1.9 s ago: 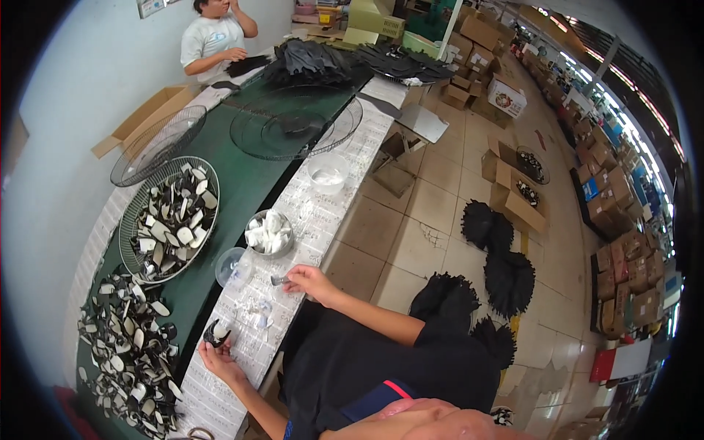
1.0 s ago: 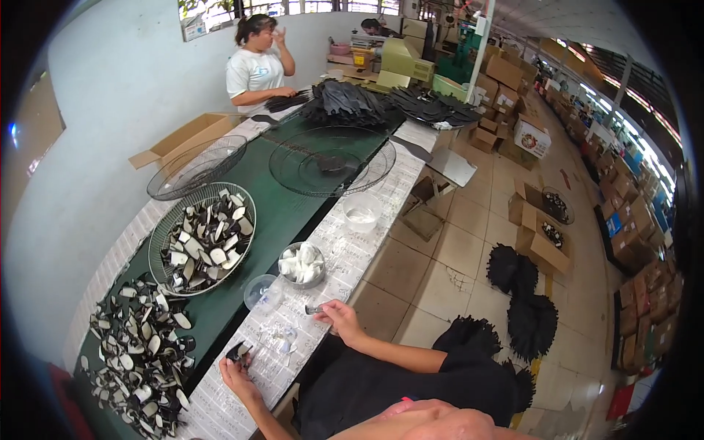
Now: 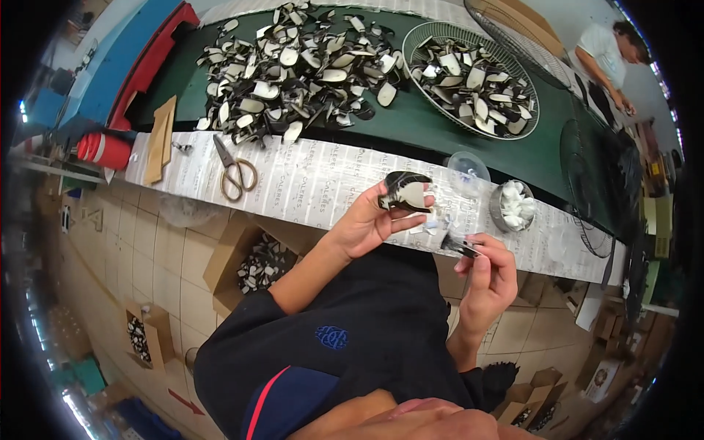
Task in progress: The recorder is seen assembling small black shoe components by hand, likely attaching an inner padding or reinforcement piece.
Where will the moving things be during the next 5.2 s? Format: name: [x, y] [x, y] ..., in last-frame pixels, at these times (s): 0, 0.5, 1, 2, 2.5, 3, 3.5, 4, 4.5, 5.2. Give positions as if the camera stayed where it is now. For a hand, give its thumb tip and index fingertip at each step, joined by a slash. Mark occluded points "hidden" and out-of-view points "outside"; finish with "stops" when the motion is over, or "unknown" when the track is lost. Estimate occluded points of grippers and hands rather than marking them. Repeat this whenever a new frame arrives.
black and white shoe heel: [406, 192] [423, 224] [428, 224] [422, 233] [433, 237] [420, 234] [414, 249] stops
metal clip with cotton pad: [461, 246] [440, 239] [442, 250] [468, 277] [441, 260] [491, 281] [443, 301] [395, 297] [379, 308] [415, 314]
left hand: [389, 187]/[415, 178] [404, 218]/[431, 206] [412, 218]/[435, 206] [407, 230]/[430, 225] [414, 230]/[444, 226] [409, 230]/[430, 225] [405, 239]/[414, 237] [403, 253]/[416, 239] [396, 244]/[403, 242] [393, 252]/[408, 240]
right hand: [482, 254]/[480, 247] [443, 258]/[452, 248] [447, 271]/[456, 260] [476, 297]/[484, 282] [441, 280]/[454, 270] [513, 303]/[503, 287] [445, 326]/[457, 313] [400, 320]/[406, 319] [392, 325]/[393, 327] [419, 332]/[429, 324]

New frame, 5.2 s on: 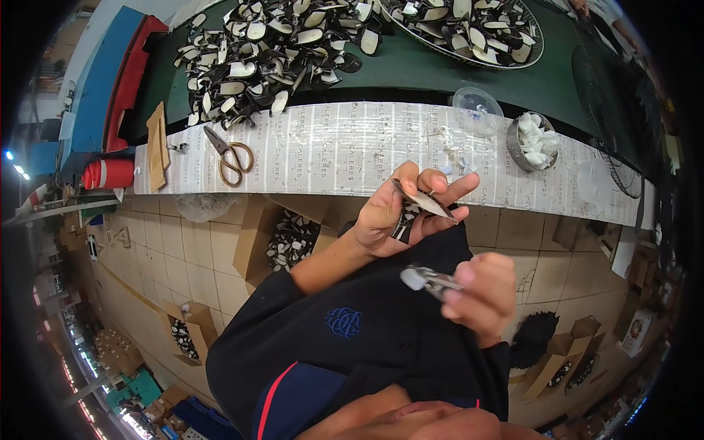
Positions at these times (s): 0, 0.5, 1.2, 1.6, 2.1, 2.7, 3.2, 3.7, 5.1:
black and white shoe heel: [415, 207] [438, 199] [428, 209] [434, 211] [428, 204] [428, 208] [437, 199] [457, 199] [457, 190]
metal clip with cotton pad: [430, 282] [467, 231] [423, 238] [425, 243] [428, 232] [426, 235] [473, 254] [483, 217] [484, 210]
left hand: [393, 210]/[410, 193] [415, 195]/[442, 189] [401, 203]/[433, 192] [409, 207]/[435, 193] [403, 199]/[431, 195] [402, 202]/[427, 195] [411, 192]/[449, 181] [440, 201]/[451, 199] [444, 191]/[452, 196]
right hand: [436, 304]/[447, 294] [472, 254]/[484, 241] [424, 267]/[430, 268] [425, 268]/[432, 268] [425, 264]/[433, 265] [422, 269]/[434, 268] [473, 274]/[486, 263] [483, 234]/[497, 231] [479, 232]/[493, 227]

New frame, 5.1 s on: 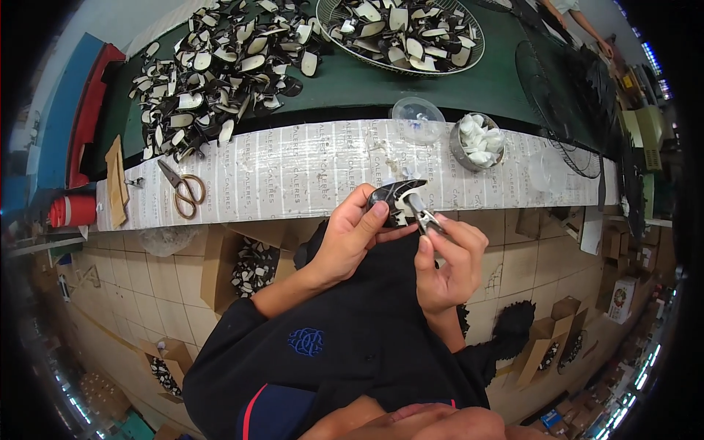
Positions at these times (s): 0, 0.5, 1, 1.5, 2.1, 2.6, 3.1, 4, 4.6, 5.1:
black and white shoe heel: [395, 200] [402, 203] [404, 203] [399, 204] [401, 205] [406, 208] [411, 275] [389, 312] [389, 309] [401, 300]
metal clip with cotton pad: [424, 216] [439, 204] [448, 203] [426, 203] [432, 202] [455, 204] [512, 293] [463, 350] [449, 357] [457, 343]
left hand: [381, 203]/[391, 206] [381, 205]/[394, 203] [380, 197]/[398, 199] [382, 200]/[395, 204] [384, 202]/[395, 204] [384, 210]/[395, 210] [382, 250]/[399, 259] [380, 292]/[403, 297] [387, 294]/[406, 299] [400, 280]/[409, 291]
right hand: [422, 238]/[435, 231] [433, 224]/[445, 218] [441, 226]/[454, 220] [421, 228]/[434, 220] [432, 225]/[444, 218] [455, 229]/[465, 223] [519, 280]/[514, 266] [482, 306]/[479, 317] [469, 310]/[471, 321] [485, 296]/[476, 312]

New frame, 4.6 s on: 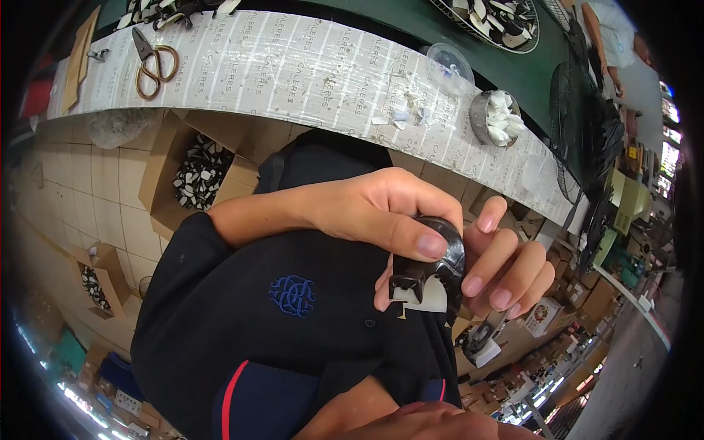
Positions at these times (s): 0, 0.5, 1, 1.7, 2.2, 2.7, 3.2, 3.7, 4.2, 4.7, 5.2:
black and white shoe heel: [427, 272] [440, 262] [441, 257] [446, 243] [449, 225] [448, 152] [442, 133] [444, 129] [441, 128] [442, 126] [439, 134]
metal clip with cotton pad: [484, 340] [485, 324] [484, 324] [486, 326] [540, 258] [488, 180] [480, 189] [464, 164] [467, 166] [476, 166] [489, 172]
left hand: [440, 255]/[441, 262] [452, 240]/[447, 253] [462, 231]/[455, 252] [457, 208]/[452, 226] [451, 191]/[451, 204] [435, 141]/[438, 152] [427, 126]/[421, 138] [427, 125]/[426, 133] [423, 121]/[431, 128] [424, 118]/[433, 126] [421, 117]/[427, 133]
right hand: [520, 296]/[511, 305] [529, 284]/[511, 296] [523, 287]/[506, 296] [517, 291]/[505, 302] [537, 251]/[547, 241] [488, 199]/[481, 184] [495, 215]/[491, 214] [460, 191]/[475, 189] [463, 191]/[478, 190] [467, 187]/[483, 187] [484, 193]/[498, 195]

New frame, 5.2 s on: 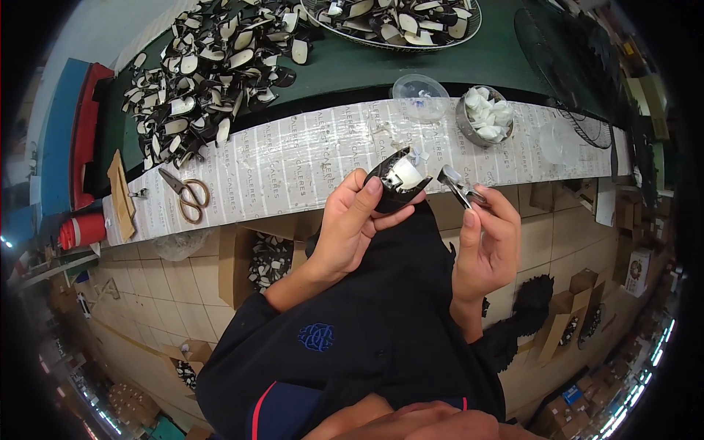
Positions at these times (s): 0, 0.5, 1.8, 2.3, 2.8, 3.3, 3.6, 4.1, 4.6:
black and white shoe heel: [398, 180] [403, 178] [384, 170] [351, 163] [343, 163] [346, 160] [343, 161] [349, 137] hidden
metal clip with cotton pad: [459, 188] [452, 183] [467, 165] [442, 126] [433, 118] [434, 116] [435, 133] stops
left hand: [373, 178]/[391, 184] [374, 176]/[391, 184] [364, 166]/[372, 172] [331, 161]/[344, 159] [325, 162]/[342, 151] [328, 158]/[342, 149] [326, 162]/[341, 152] [332, 130]/[343, 126] [300, 48]/[315, 40]
right hand: [464, 210]/[476, 205] [456, 205]/[468, 200] [479, 174]/[471, 174] [456, 128]/[452, 132] [448, 119]/[447, 123] [445, 119]/[446, 124] [443, 138]/[446, 144] [456, 146]/[452, 153] [458, 147]/[454, 155]

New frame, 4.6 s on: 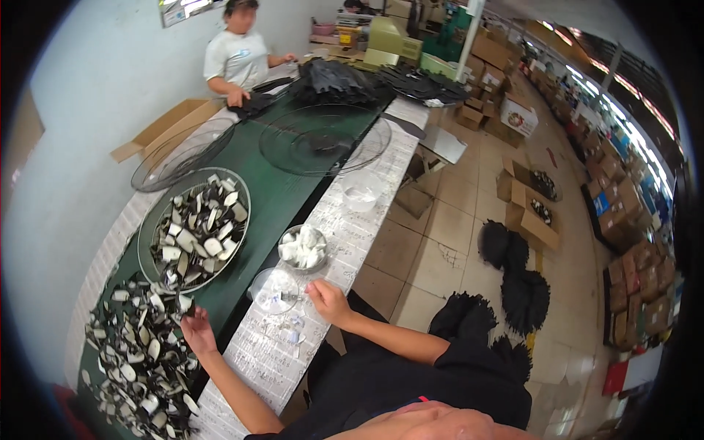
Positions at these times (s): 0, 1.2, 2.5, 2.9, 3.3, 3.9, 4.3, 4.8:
black and white shoe heel: hidden [259, 328] [244, 315] [244, 301] [257, 290] [260, 302] [244, 315] [241, 320]
left hand: [181, 316]/[184, 304] [243, 335]/[256, 316] [228, 312]/[239, 305] [217, 293]/[229, 289] [231, 287]/[246, 273] [234, 292]/[260, 287] [214, 303]/[252, 296] [212, 308]/[250, 301]
right hand: [311, 287]/[317, 293] [325, 283]/[323, 291] [314, 292]/[316, 297] [311, 289]/[315, 294] [310, 290]/[317, 295] [320, 287]/[326, 293] stops

